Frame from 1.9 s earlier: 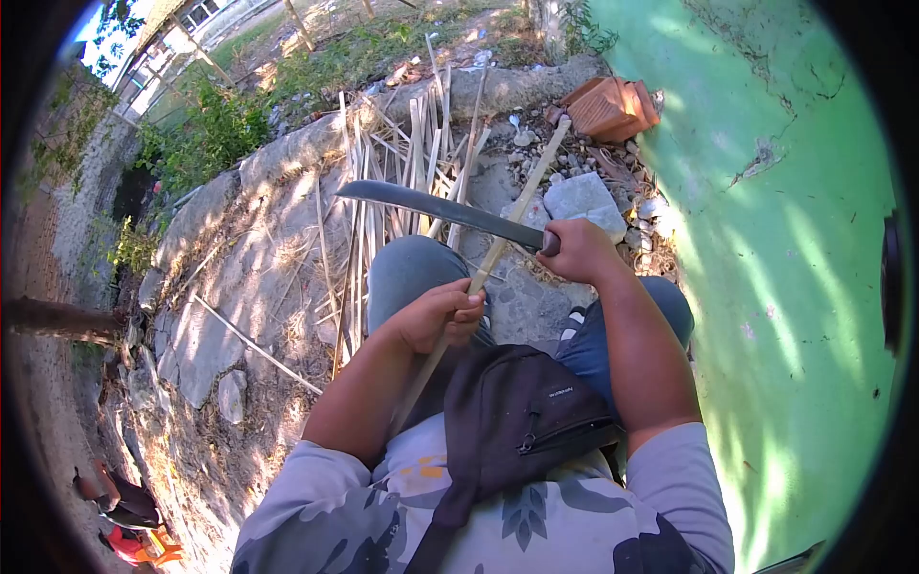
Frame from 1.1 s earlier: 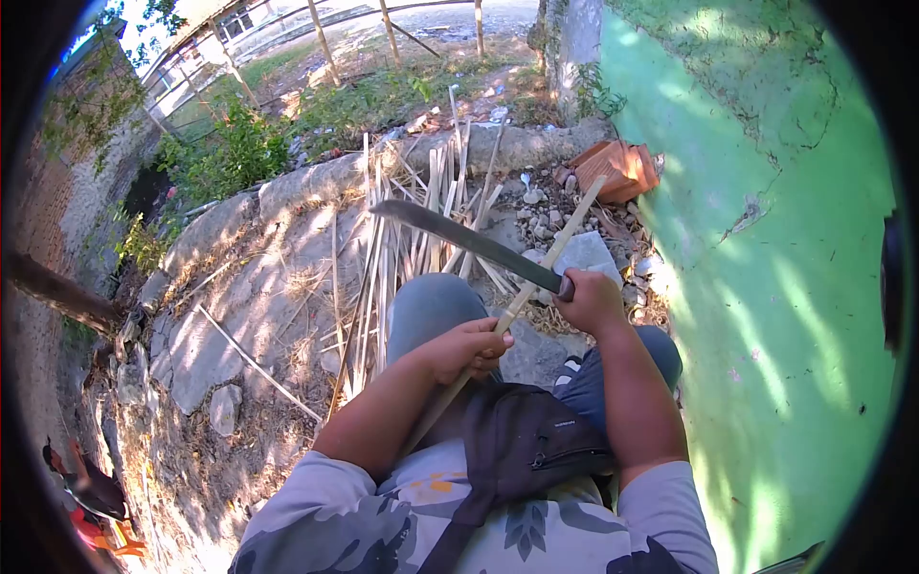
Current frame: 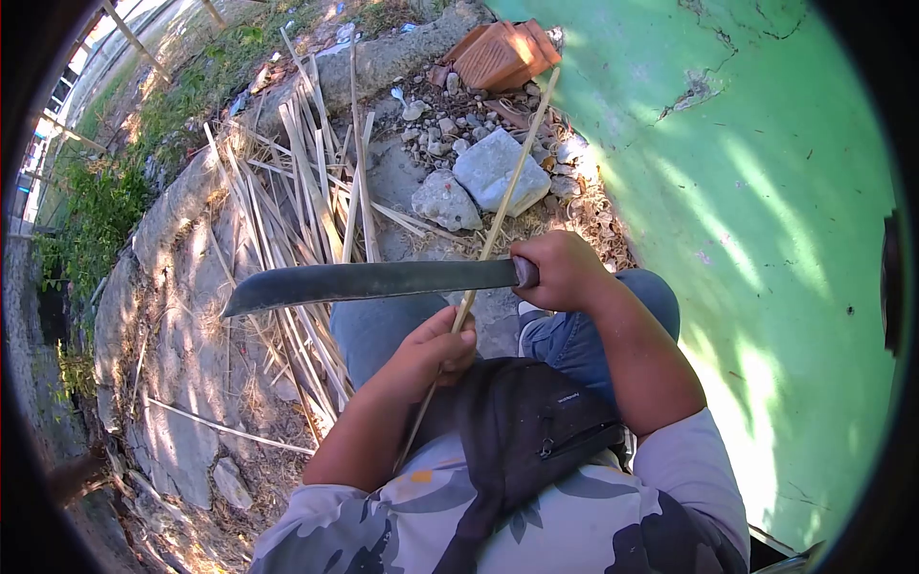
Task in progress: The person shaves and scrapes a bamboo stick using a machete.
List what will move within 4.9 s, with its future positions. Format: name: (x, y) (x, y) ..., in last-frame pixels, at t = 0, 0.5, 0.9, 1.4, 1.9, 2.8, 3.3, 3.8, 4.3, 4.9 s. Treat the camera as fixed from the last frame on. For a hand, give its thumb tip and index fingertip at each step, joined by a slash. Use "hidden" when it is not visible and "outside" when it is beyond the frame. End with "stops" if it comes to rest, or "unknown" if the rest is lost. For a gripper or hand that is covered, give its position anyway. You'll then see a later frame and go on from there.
long steel machete: (385, 280) (395, 236) (418, 243) (435, 227) (406, 221) (444, 166) (441, 202) (433, 161) (412, 249) (461, 152)
thin bamboo stick: (481, 265) (443, 285) (465, 305) (486, 298) (463, 296) (468, 297) (464, 291) (462, 290) (471, 283) (464, 302)
left hand: (470, 334)/(468, 332) (449, 337)/(439, 338) (491, 346)/(470, 341) (509, 353)/(485, 343) (491, 348)/(469, 339) (487, 350)/(470, 336) (475, 343)/(467, 334) (468, 352)/(459, 337) (472, 350)/(467, 336) (479, 353)/(469, 338)
right hand: (518, 287)/(518, 264) (520, 282)/(525, 269) (537, 281)/(533, 272) (547, 278)/(539, 266) (523, 271)/(519, 262) (535, 242)/(528, 230) (536, 224)/(559, 215) (533, 217)/(531, 211) (530, 252)/(524, 240) (540, 227)/(541, 216)

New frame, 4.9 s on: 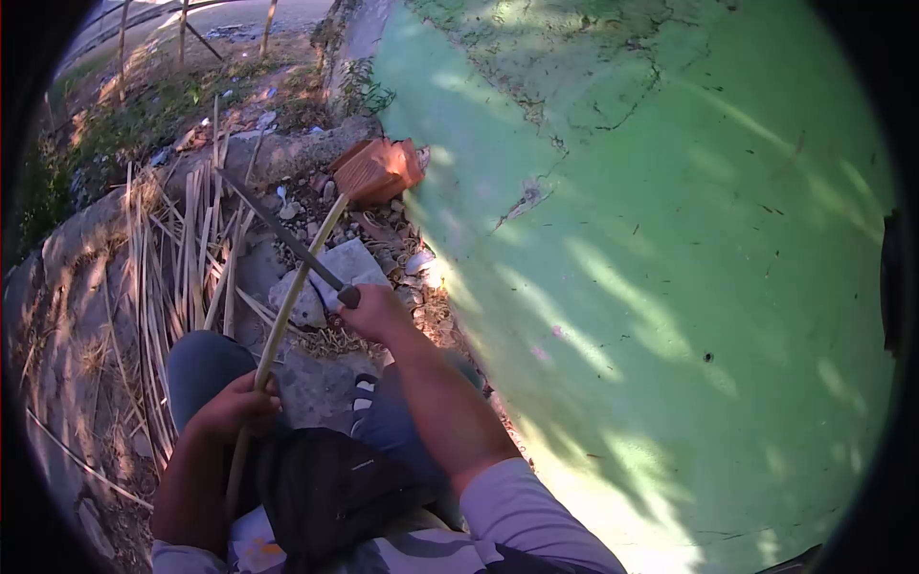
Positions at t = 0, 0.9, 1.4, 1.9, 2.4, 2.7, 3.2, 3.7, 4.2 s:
long steel machete: (290, 240) (241, 291) (270, 244) (290, 221) (239, 290) (281, 236) (287, 227) (235, 318) (245, 282)
right hand: (345, 309)/(350, 301) (328, 335)/(332, 327) (335, 321)/(335, 311) (339, 302)/(340, 298) (334, 323)/(339, 315) (343, 306)/(347, 298) (349, 303)/(348, 298) (334, 332)/(333, 325) (334, 332)/(331, 323)

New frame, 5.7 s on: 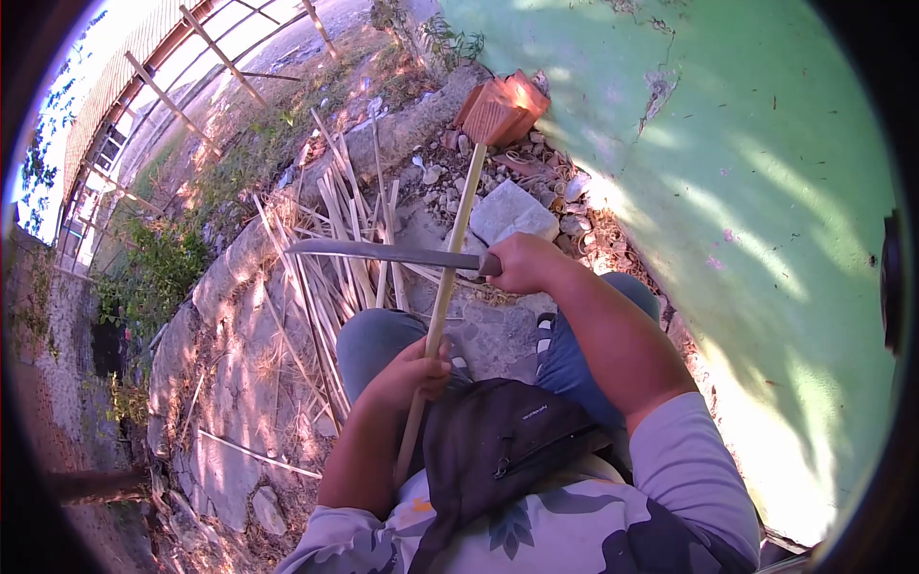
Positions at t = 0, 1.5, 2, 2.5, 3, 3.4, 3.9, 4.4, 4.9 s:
long steel machete: (395, 253) (396, 263) (396, 264) (395, 263) (396, 263) (396, 264) (396, 263) (394, 239) (402, 231)

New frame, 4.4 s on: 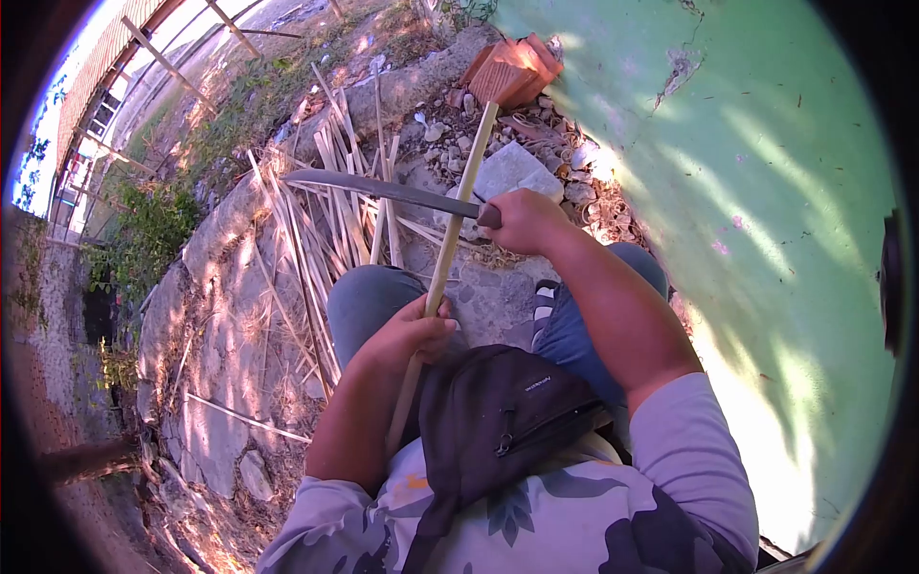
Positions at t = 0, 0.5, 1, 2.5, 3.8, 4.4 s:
long steel machete: (395, 191) (404, 183) (419, 152) (385, 256) (393, 219) (396, 204)
left hand: (450, 323)/(443, 314) (447, 327)/(441, 313) (447, 328)/(441, 315) (454, 319)/(442, 321) (450, 333)/(433, 321) (441, 333)/(433, 330)

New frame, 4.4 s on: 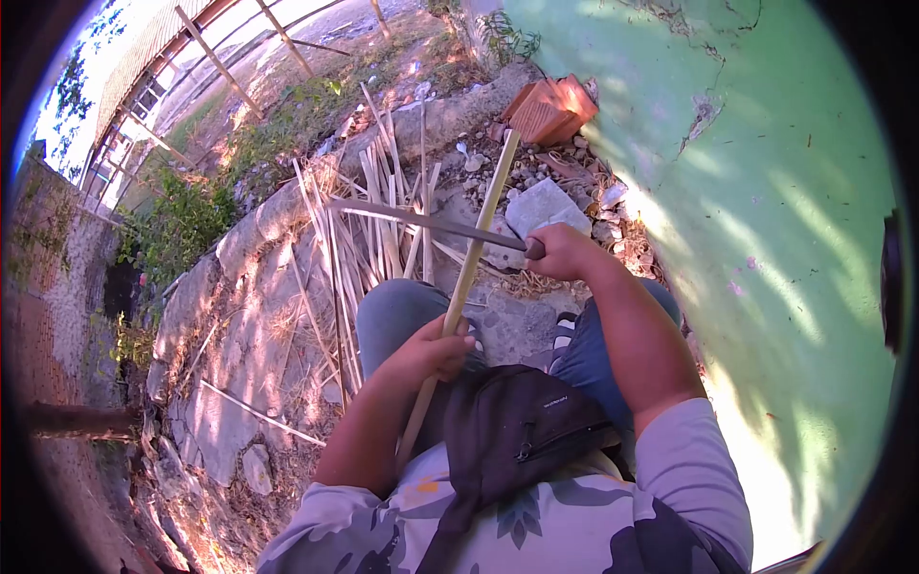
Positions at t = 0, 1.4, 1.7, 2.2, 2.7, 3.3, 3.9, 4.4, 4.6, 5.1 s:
long steel machete: (439, 224) (425, 264) (437, 250) (441, 237) (437, 252) (461, 193) (458, 197) (461, 199) (450, 221) (446, 249)
left hand: (469, 341)/(462, 339) (476, 307)/(476, 320) (483, 328)/(473, 324) (485, 331)/(470, 322) (487, 340)/(473, 327) (480, 337)/(468, 326) (478, 346)/(468, 336) (468, 308)/(473, 319) (468, 306)/(473, 319) (477, 316)/(473, 325)
right hand: (530, 267)/(536, 260) (529, 270)/(528, 258) (532, 272)/(533, 261) (531, 272)/(532, 262) (530, 277)/(531, 269) (538, 254)/(541, 247) (543, 248)/(544, 242) (544, 244)/(549, 236) (543, 251)/(547, 240) (546, 262)/(545, 250)

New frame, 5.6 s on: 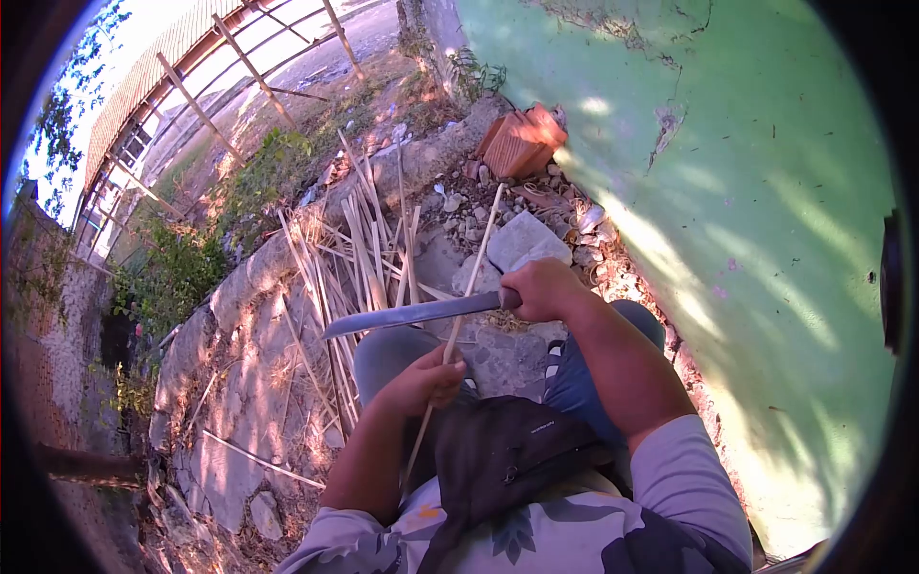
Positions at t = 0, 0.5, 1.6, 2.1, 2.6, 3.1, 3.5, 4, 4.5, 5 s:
long steel machete: (422, 311) (452, 220) (422, 300) (418, 308) (452, 218) (454, 226) (429, 290) (432, 263) (423, 289) (418, 290)
left hand: (460, 364)/(457, 365) (456, 365)/(459, 360) (462, 369)/(463, 363) (460, 364)/(462, 360) (454, 365)/(460, 360) (462, 371)/(464, 360) (445, 343)/(463, 359) (455, 350)/(460, 355) (436, 334)/(459, 355) (435, 334)/(453, 357)
right hand: (518, 306)/(517, 294) (525, 276)/(526, 265) (514, 303)/(518, 290) (509, 316)/(511, 303) (519, 280)/(522, 270) (518, 284)/(523, 276) (520, 303)/(520, 290) (523, 284)/(526, 274) (519, 298)/(524, 284) (514, 296)/(519, 282)

